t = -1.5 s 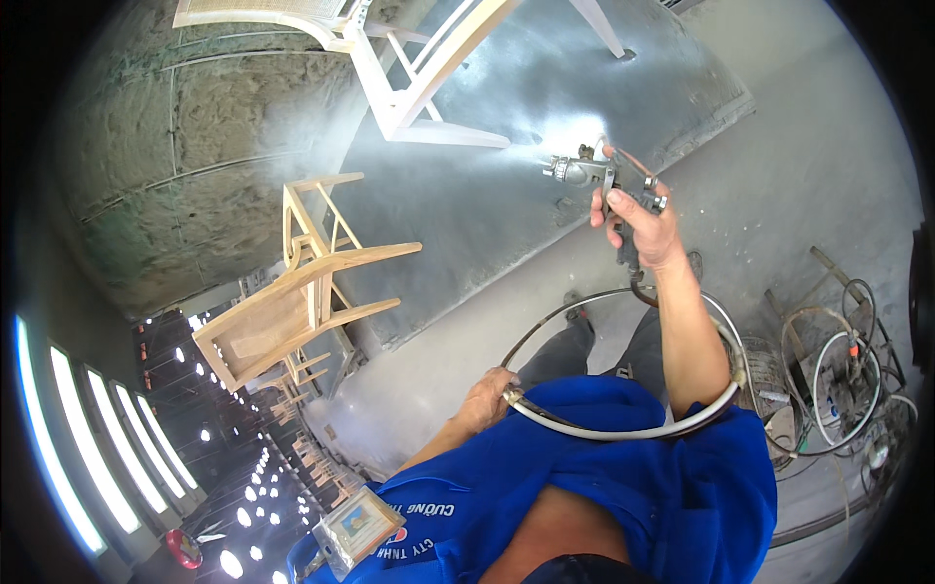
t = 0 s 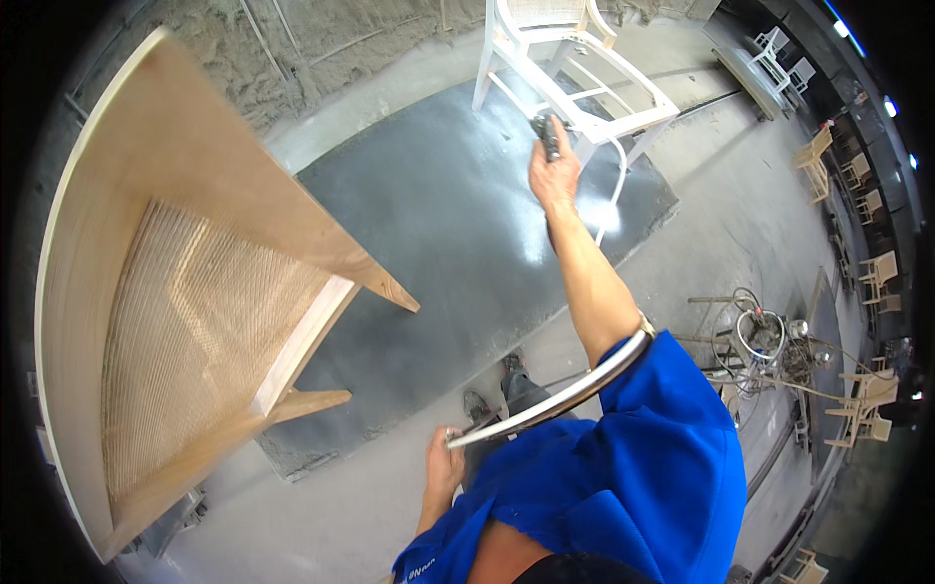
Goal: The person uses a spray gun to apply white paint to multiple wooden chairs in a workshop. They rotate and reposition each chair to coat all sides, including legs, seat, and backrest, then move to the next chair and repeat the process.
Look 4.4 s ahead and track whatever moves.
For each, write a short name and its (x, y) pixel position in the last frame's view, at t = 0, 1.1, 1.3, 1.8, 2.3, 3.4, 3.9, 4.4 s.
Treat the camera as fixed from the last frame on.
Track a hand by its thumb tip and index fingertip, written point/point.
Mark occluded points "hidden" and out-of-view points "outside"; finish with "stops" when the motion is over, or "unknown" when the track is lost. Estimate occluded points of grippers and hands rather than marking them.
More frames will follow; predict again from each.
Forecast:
metal spray gun: (548, 136) (530, 42) (529, 97) (554, 18) hidden hidden outside (644, 3)
white and brown spray hose: (584, 388) (564, 297) (565, 293) (745, 178) (841, 152) (824, 133) (826, 130) (815, 121)
left hand: (457, 438)/(458, 433) (465, 409)/(459, 379) (476, 411)/(472, 386) (617, 302)/(613, 274) (666, 277)/(668, 241) (719, 208)/(715, 184) (730, 218)/(729, 191) (723, 240)/(721, 213)
right hand: (540, 145)/(555, 121) (515, 41)/(538, 34) (519, 86)/(542, 83) (559, 24)/(539, 5) unknown

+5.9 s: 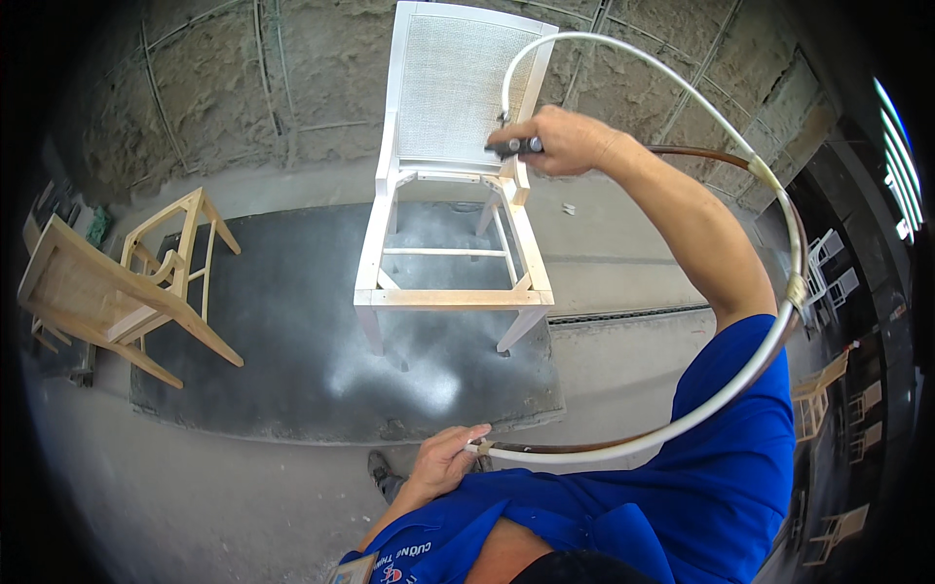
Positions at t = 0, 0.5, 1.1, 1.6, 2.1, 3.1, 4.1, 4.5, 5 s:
metal spray gun: (516, 146) (541, 122) (518, 153) (610, 76) (645, 204) (618, 252) (543, 192) (596, 238) (578, 267)
white and brown spray hose: (763, 358) (775, 368) (784, 351) (772, 383) (779, 395) (675, 402) (631, 404) (665, 423) (642, 427)
left hand: (477, 448)/(486, 427) (471, 453)/(481, 431) (492, 467)/(499, 444) (479, 460)/(486, 437) (562, 431)/(568, 419) (601, 422)/(594, 420) (583, 464)/(584, 451) (584, 467)/(580, 452) (583, 457)/(578, 447)
right hand: (528, 141)/(490, 128) (544, 125)/(516, 109) (531, 163)/(501, 149) (608, 88)/(592, 63) (648, 211)/(635, 187) (615, 248)/(612, 251) (545, 199)/(535, 183) (596, 239)/(587, 230) (575, 263)/(572, 265)

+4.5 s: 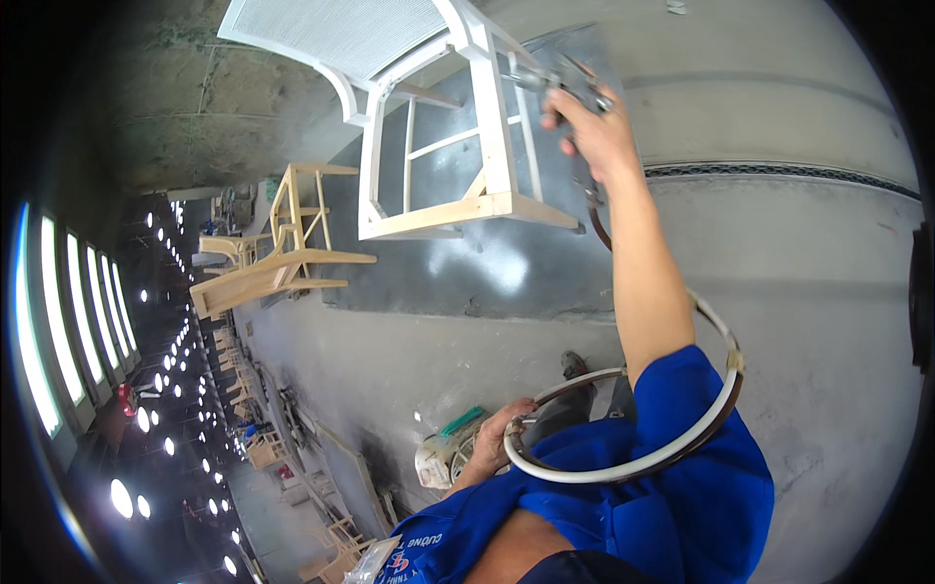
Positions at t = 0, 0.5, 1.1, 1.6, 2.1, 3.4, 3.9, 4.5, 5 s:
metal spray gun: (570, 88) (623, 118) (661, 126) (599, 83) (447, 57) (384, 116) (363, 95) (297, 167) (250, 295)
white and brown spray hose: (707, 423) (680, 405) (688, 390) (715, 423) (597, 327) (712, 487) outside outside outside
left hand: (528, 425)/(530, 407) (528, 416)/(531, 401) (528, 401)/(533, 392) (519, 399)/(527, 386) (460, 386)/(474, 373) (515, 439)/(523, 426) (448, 414)/(454, 405) (429, 429)/(440, 423) (435, 440)/(439, 438)
right hand: (551, 96)/(555, 77) (611, 115)/(612, 118) (650, 123)/(654, 121) (581, 90)/(586, 72) (438, 64)/(447, 66) (378, 141)/(392, 131) (361, 117)/(376, 90) (298, 194)/(316, 165) (262, 301)/(276, 287)

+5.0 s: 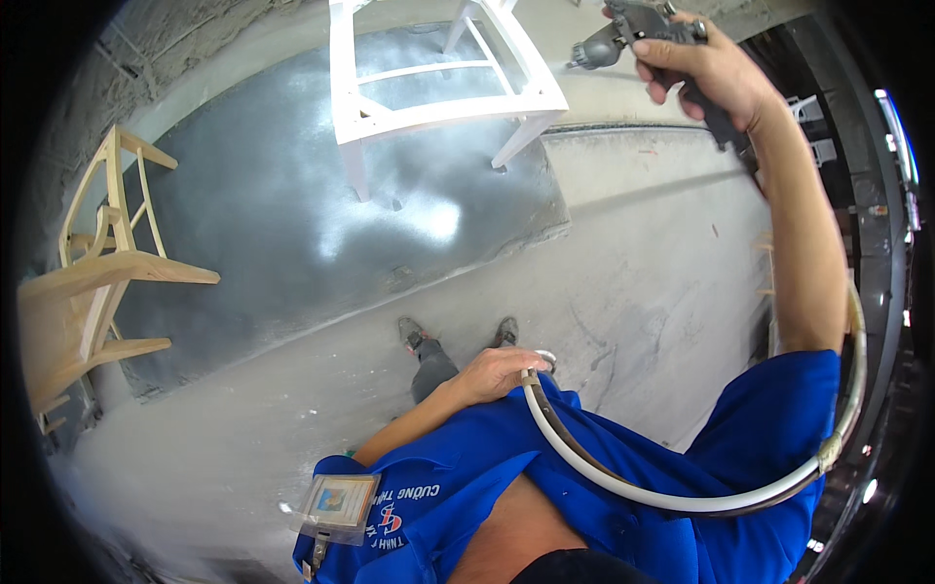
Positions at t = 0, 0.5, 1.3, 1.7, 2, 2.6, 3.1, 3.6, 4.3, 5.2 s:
metal spray gun: (650, 32) (574, 267) (644, 227) (643, 106) (610, 89) (585, 177) (551, 88) (527, 213) (548, 248) (514, 99)
white and brown spray hose: (808, 472) (596, 470) (654, 399) (690, 293) (644, 270) (664, 313) (624, 267) (617, 367) (563, 461) (592, 560)
left hand: (532, 378)/(542, 365) (434, 389)/(446, 379) (517, 329)/(525, 318) (601, 290)/(599, 281) (587, 290)/(584, 282) (580, 306)/(575, 293) (579, 318)/(571, 306) (494, 343)/(496, 332) (387, 426)/(392, 415) (310, 431)/(314, 422)
right hand: (631, 45)/(623, 46) (562, 278)/(578, 249) (645, 225)/(637, 216) (643, 111)/(632, 95) (608, 90)/(601, 84) (583, 176)/(578, 172) (545, 92)/(539, 92) (527, 213)/(522, 206) (546, 250)/(542, 226) (496, 127)/(525, 88)

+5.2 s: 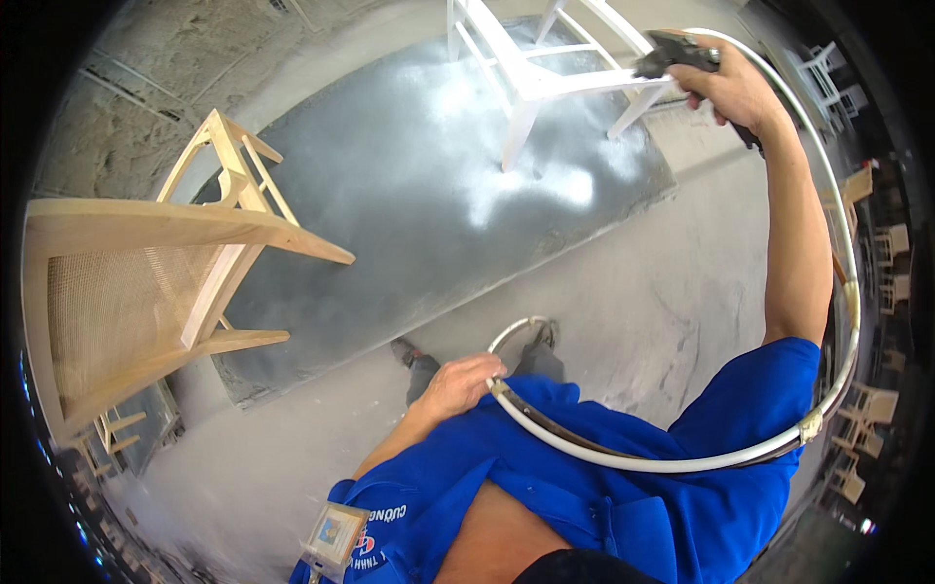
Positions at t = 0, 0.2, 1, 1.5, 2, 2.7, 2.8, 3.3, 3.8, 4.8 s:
metal spray gun: (679, 55) (706, 90) (454, 106) (453, 259) (469, 270) (621, 161) (616, 148) (639, 193) (632, 56) outside
white and brown spray hose: (782, 441) (691, 509) (422, 317) (364, 410) (404, 429) (508, 355) (512, 354) (540, 387) (622, 351) (801, 209)
left hand: (493, 382)/(501, 369) (427, 392)/(430, 379) (314, 418)/(314, 409) (265, 423)/(270, 414) (284, 434)/(292, 425) (352, 405)/(361, 381) (353, 407)/(363, 382) (356, 391)/(368, 377) (382, 370)/(393, 367) (510, 313)/(521, 295)
right hand: (678, 71)/(678, 49) (685, 95)/(695, 79) (439, 104)/(462, 101) (442, 253)/(468, 257) (459, 268)/(488, 268) (612, 154)/(636, 160) (604, 141)/(626, 145) (619, 193)/(641, 193) (620, 54)/(639, 41) outside

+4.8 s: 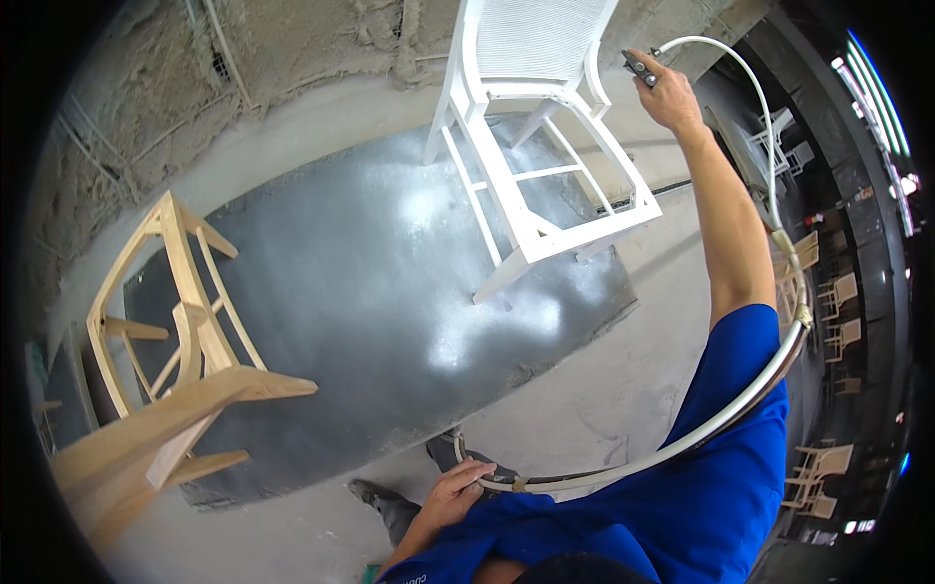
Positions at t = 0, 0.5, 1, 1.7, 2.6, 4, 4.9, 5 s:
metal spray gun: (638, 69) (616, 121) (419, 504) (214, 471) (137, 311) (101, 263) (87, 342) (89, 346)
white and brown spray hose: (767, 380) (701, 439) outside outside (203, 484) (175, 454) (186, 506) (186, 509)
wooden cane-back chair: (175, 380) (175, 380) (175, 380) (89, 325) (68, 278) (63, 272) (67, 237) (66, 237)
left hand: (483, 487)/(492, 468) (424, 494)/(422, 467) (232, 442)/(206, 425) (152, 404)/(152, 404) (78, 311)/(73, 312) (70, 316)/(66, 316) (67, 297)/(66, 300) (67, 298)/(67, 301)
right hand: (638, 79)/(628, 53) (607, 133)/(605, 92) (406, 515)/(406, 469) (218, 481)/(204, 455) (132, 311)/(139, 300) (95, 269)/(106, 244) (88, 353)/(80, 331) (88, 354)/(82, 333)

